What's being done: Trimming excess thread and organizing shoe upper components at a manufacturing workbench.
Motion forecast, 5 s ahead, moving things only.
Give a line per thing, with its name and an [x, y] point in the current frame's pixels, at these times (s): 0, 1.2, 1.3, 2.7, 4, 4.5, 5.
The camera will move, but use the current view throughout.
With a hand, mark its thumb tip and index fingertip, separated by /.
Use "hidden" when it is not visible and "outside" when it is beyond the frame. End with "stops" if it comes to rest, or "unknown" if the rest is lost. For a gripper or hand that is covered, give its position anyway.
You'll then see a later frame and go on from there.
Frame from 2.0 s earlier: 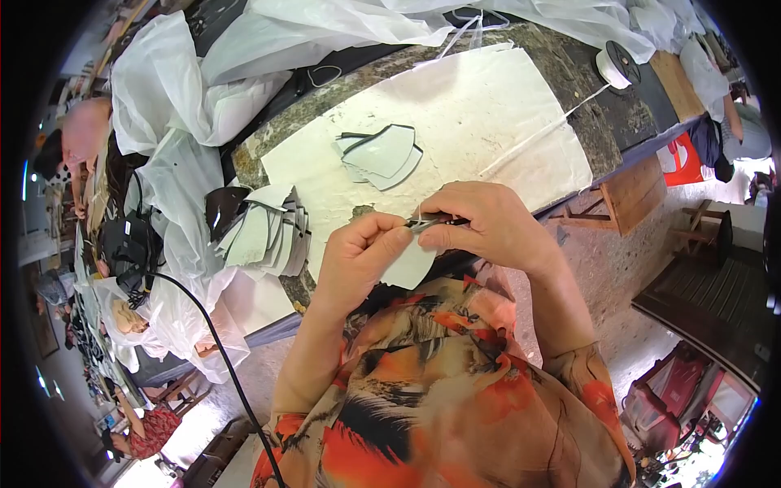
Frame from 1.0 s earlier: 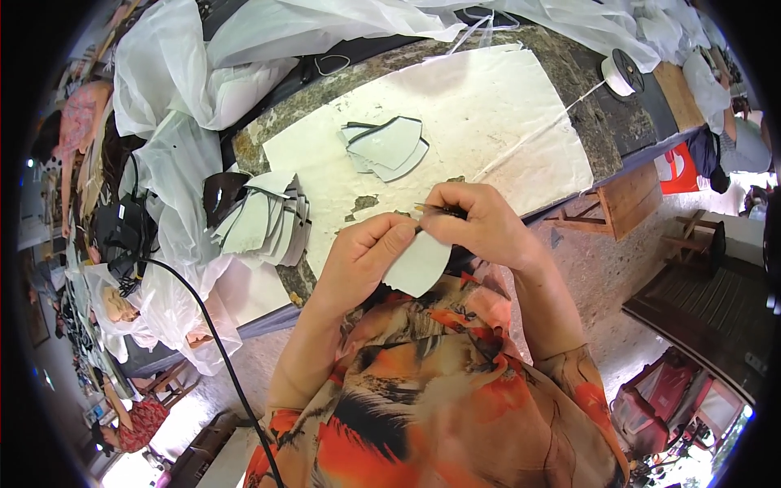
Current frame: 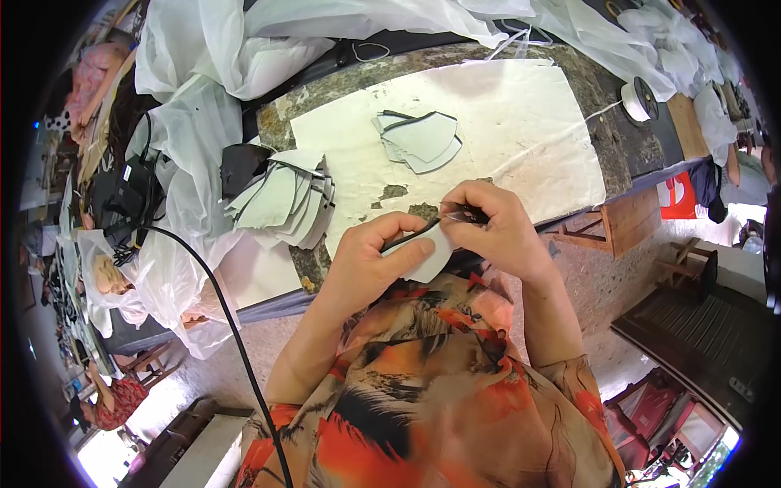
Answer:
black thread snips: [465, 215] [477, 146] [474, 142] [513, 171] [485, 208] [483, 240] [485, 249]
pale gray shoe upper piece with black edging: [422, 253] [262, 189] [263, 188] [256, 193] stops
pale gray shoe upper piece with black edging: [423, 135] [423, 135] [423, 135] [454, 185] [447, 195] [457, 208] [459, 212]
pale gray shoe upper piece with black edging: hidden hidden hidden [444, 208] [447, 161] [405, 154] [405, 154]
thin white tape strip: [547, 142] [553, 133] [554, 132] [576, 133] [566, 140] [562, 150] [563, 163]
left hand: [426, 245]/[423, 231] [252, 194]/[237, 172] [255, 196]/[238, 173] [423, 185]/[424, 172] [434, 186]/[433, 184] [392, 158]/[359, 126] [450, 229]/[449, 221]
right hand: [449, 226]/[446, 215] [464, 152]/[467, 135] [461, 147]/[463, 128] [479, 178]/[486, 167] [464, 196]/[472, 185] [489, 220]/[489, 211] [471, 262]/[457, 246]

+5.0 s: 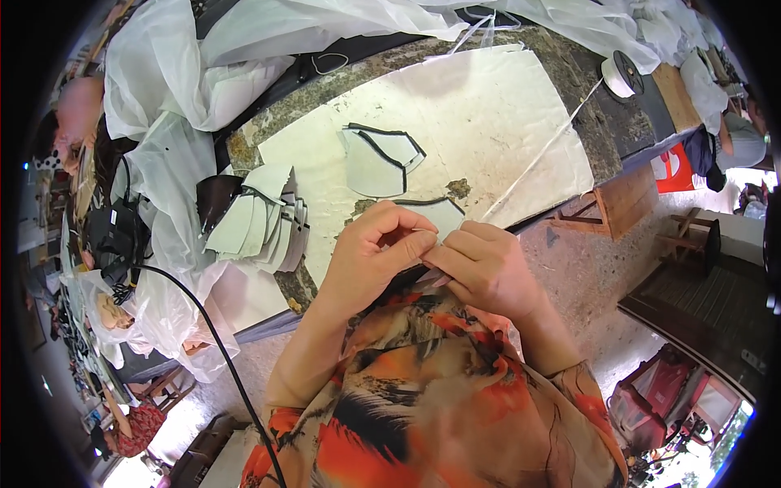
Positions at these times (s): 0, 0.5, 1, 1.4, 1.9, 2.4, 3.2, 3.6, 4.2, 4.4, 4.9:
black thread snips: [465, 255] [468, 264] [451, 253] [429, 231] [428, 229] [453, 220] [460, 226] [473, 227] [478, 218] [477, 214] [484, 210]
pale gray shoe upper piece with black edging: [434, 220] [426, 223] [419, 235] [409, 236] [410, 245] [424, 244] [432, 244] [440, 242] stops
thin white tape strip: [541, 155] [539, 164] [538, 178] [537, 178] [539, 179] [555, 166] [557, 167] [560, 165] [562, 163] stops
left hand: [427, 238]/[426, 230] [407, 252]/[412, 243] [425, 287]/[430, 256] [423, 281]/[427, 254] [419, 279]/[427, 255] [426, 284]/[423, 246] [438, 272]/[425, 227] [432, 266]/[432, 227] [428, 264]/[445, 228] [430, 264]/[446, 228] [428, 263]/[425, 219]
right hand: [453, 268]/[435, 255] [444, 263]/[446, 250] [426, 263]/[429, 249] [424, 232]/[430, 219] [425, 237]/[430, 221] [449, 223]/[454, 216] [455, 230]/[462, 223] [471, 230]/[476, 225] [474, 223]/[482, 217] [472, 218]/[482, 216] [474, 219]/[485, 209]

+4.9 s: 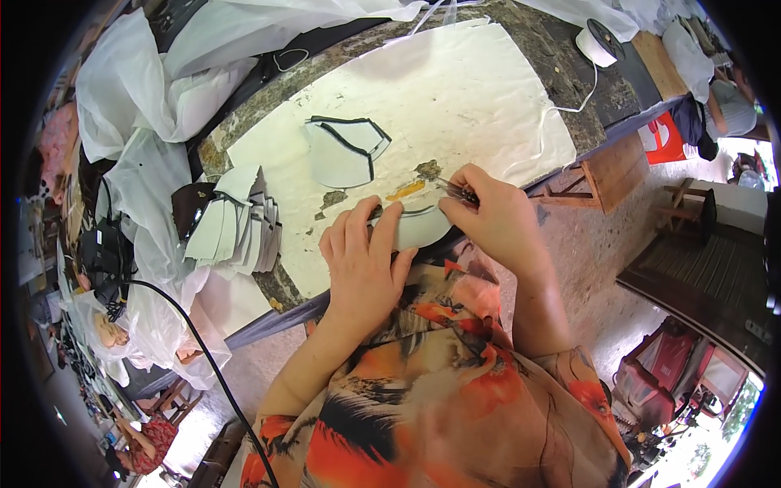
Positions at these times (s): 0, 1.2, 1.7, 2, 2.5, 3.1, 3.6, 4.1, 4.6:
black thread snips: [459, 192] [446, 212] [444, 218] [414, 212] [408, 209] [437, 183] [429, 173] [423, 165] [431, 201]
pale gray shoe upper piece with black edging: [416, 227] [407, 251] [385, 258] [377, 250] [393, 249] [358, 268] [216, 233] stops
pale gray shoe upper piece with black edging: [337, 157] [337, 157] [337, 157] [337, 157] [337, 157] [337, 157] [336, 158] [372, 182] [394, 222]
thin white tape strip: [542, 133] [522, 130] [514, 123] [512, 112] [505, 111] [501, 112] [494, 77] [490, 88] [511, 105]
left hand: [406, 251]/[397, 206] [400, 247]/[400, 241] [383, 234]/[386, 233] [373, 228]/[375, 222] [388, 224]/[392, 217] [343, 251]/[344, 236] [266, 198]/[251, 170] [360, 201]/[354, 160] [354, 191]/[363, 173]
right hand: [448, 201]/[461, 190] [425, 229]/[428, 228] [426, 242]/[416, 211] [414, 227]/[415, 202] [407, 229]/[406, 203] [405, 205]/[411, 186] [362, 164]/[364, 137] [409, 186]/[407, 170] [428, 217]/[400, 196]

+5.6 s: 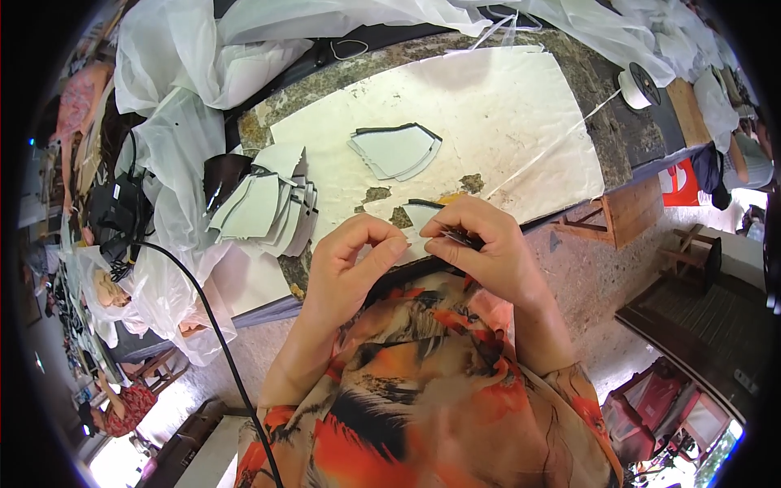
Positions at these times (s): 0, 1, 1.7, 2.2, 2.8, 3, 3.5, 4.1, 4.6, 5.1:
black thread snips: [459, 234] [487, 222] [431, 215] [427, 212] [455, 205] [455, 206] [483, 211] [488, 211] stops
pale gray shoe upper piece with black edging: [423, 221] [436, 228] [416, 229] [412, 234] [430, 231] [433, 232] [446, 229] [449, 229] stops
thin white tape strip: [544, 150] [541, 149] [542, 165] [544, 167] [558, 165] [559, 166] [560, 160] [562, 159] stops
left hand: [399, 244]/[398, 243] [416, 257]/[416, 237] [429, 276]/[430, 241] [426, 269]/[425, 239] [429, 267]/[428, 229] [436, 265]/[427, 218] [440, 253]/[433, 212] [433, 252]/[439, 216] [431, 249]/[446, 215] [434, 242]/[458, 215]
right hand: [433, 243]/[434, 228] [458, 229]/[459, 230] [428, 221]/[434, 209] [425, 219]/[433, 208] [452, 209]/[458, 201] [450, 211]/[458, 203] [471, 209]/[478, 203] [482, 213]/[489, 206] [485, 213]/[490, 209] [487, 210]/[491, 205]

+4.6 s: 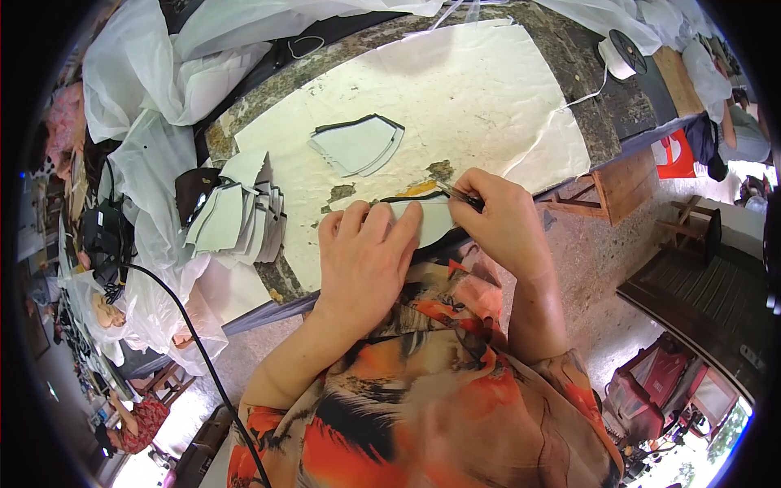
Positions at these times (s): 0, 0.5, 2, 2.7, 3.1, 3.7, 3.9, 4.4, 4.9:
black thread snips: [463, 196] [467, 195] [464, 199] [447, 199] [438, 196] [442, 199] [462, 175] [467, 184] [419, 237]
pale gray shoe upper piece with black edging: [426, 220] [428, 219] [421, 232] [393, 243] [398, 238] [414, 240] [411, 234] [293, 251] [213, 222]
thin white tape strip: [541, 134] [543, 131] [545, 127] [536, 117] [535, 113] [534, 117] [530, 104] [525, 127] [508, 129]
left hand: [405, 243]/[417, 207] [408, 235]/[430, 205] [421, 232]/[416, 208] [394, 222]/[400, 211] [399, 213]/[407, 203] [415, 214]/[424, 205] [413, 212]/[422, 203] [280, 231]/[284, 210] [372, 206]/[379, 172]
right hand: [460, 200]/[466, 196] [462, 197]/[467, 191] [447, 210]/[451, 208] [433, 217]/[439, 189] [432, 214]/[436, 188] [431, 215]/[434, 191] [433, 195]/[436, 174] [452, 195]/[443, 175] [424, 241]/[398, 227]

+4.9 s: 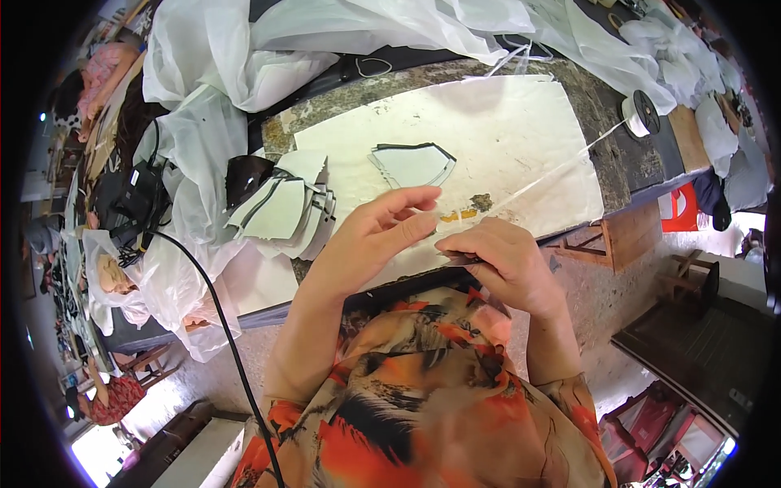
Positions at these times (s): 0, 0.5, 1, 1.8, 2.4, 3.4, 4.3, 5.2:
black thread snips: [461, 256] [492, 241] [489, 163] [485, 160] [480, 160] [485, 146] [449, 223] [444, 218]
pale gray shoe upper piece with black edging: [412, 165] [412, 165] [421, 168] [426, 171] [410, 183] [373, 211] [428, 237] [428, 245]
thin white tape strip: [547, 174] [549, 174] [567, 164] [569, 161] [568, 157] [570, 162] [550, 170] [547, 169]
left hand: [427, 222]/[433, 194] [436, 209]/[435, 197] [409, 192]/[404, 148] [407, 190]/[435, 153] [415, 195]/[415, 185] [379, 226]/[369, 210] [433, 283]/[436, 249] [428, 278]/[432, 251]
right hand: [463, 261]/[446, 244] [461, 245]/[464, 227] [473, 159]/[460, 158] [470, 161]/[459, 162] [466, 163]/[455, 171] [471, 151]/[465, 157] [436, 232]/[440, 227] [436, 221]/[443, 221]

